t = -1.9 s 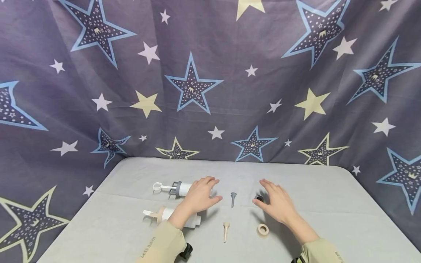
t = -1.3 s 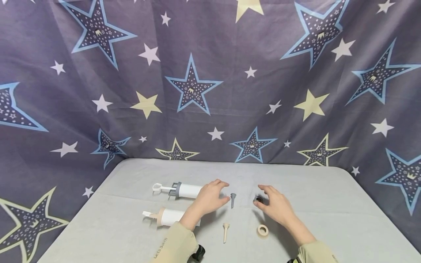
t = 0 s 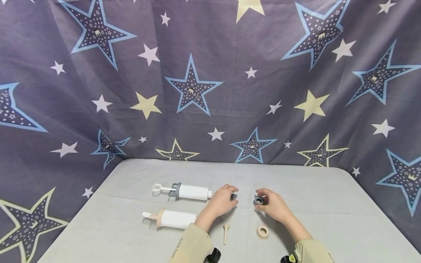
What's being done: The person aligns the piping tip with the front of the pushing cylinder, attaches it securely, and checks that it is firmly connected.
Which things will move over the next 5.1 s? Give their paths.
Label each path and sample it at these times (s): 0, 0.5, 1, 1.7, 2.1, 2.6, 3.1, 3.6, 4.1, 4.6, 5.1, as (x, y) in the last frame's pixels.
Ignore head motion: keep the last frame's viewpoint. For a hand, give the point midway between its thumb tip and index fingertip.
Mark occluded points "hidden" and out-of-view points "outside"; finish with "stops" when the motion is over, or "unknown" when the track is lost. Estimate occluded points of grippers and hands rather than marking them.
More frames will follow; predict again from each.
left hand: (233, 194) (233, 195) (233, 195) (231, 194) (230, 193) (229, 193) (229, 193) (228, 190) (228, 188) stops

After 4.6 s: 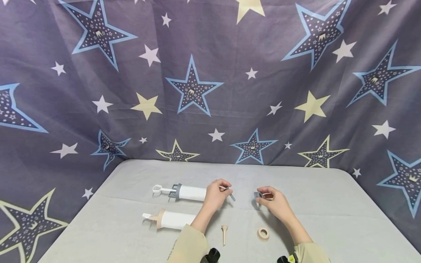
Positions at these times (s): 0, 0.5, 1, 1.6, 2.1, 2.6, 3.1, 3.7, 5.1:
gray piping tip: (231, 195) (231, 194) (232, 193) (234, 190) (236, 189) (239, 188) (242, 188) (242, 188) (249, 190)
gray coupler ring: (257, 194) (257, 194) (256, 193) (255, 193) (255, 191) (253, 190) (251, 190) (250, 189) (245, 189)
left hand: (227, 187) (227, 187) (227, 188) (227, 187) (229, 186) (231, 186) (233, 187) (235, 187) (238, 188)
right hand: (252, 194) (252, 193) (251, 193) (251, 192) (250, 190) (248, 190) (247, 189) (246, 188) (242, 188)

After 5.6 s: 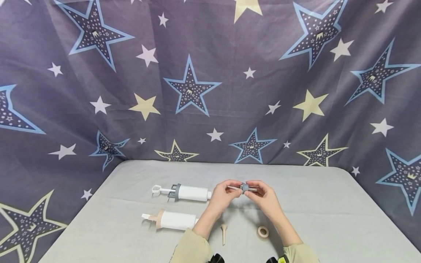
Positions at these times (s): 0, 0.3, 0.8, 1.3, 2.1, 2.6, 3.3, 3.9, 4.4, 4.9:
left hand: (237, 187) (237, 188) (238, 187) (236, 186) (224, 186) (214, 186) (203, 187) (198, 188) (197, 189) (197, 192)

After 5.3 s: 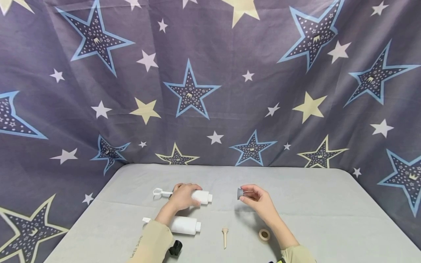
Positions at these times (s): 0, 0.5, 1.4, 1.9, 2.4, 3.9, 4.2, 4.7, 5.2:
white piping syringe with gray collar: (195, 197) (195, 196) (203, 193) (207, 190) (211, 189) (216, 188) stops
left hand: (197, 196) (198, 197) (206, 192) (210, 190) (214, 189) (218, 188) stops

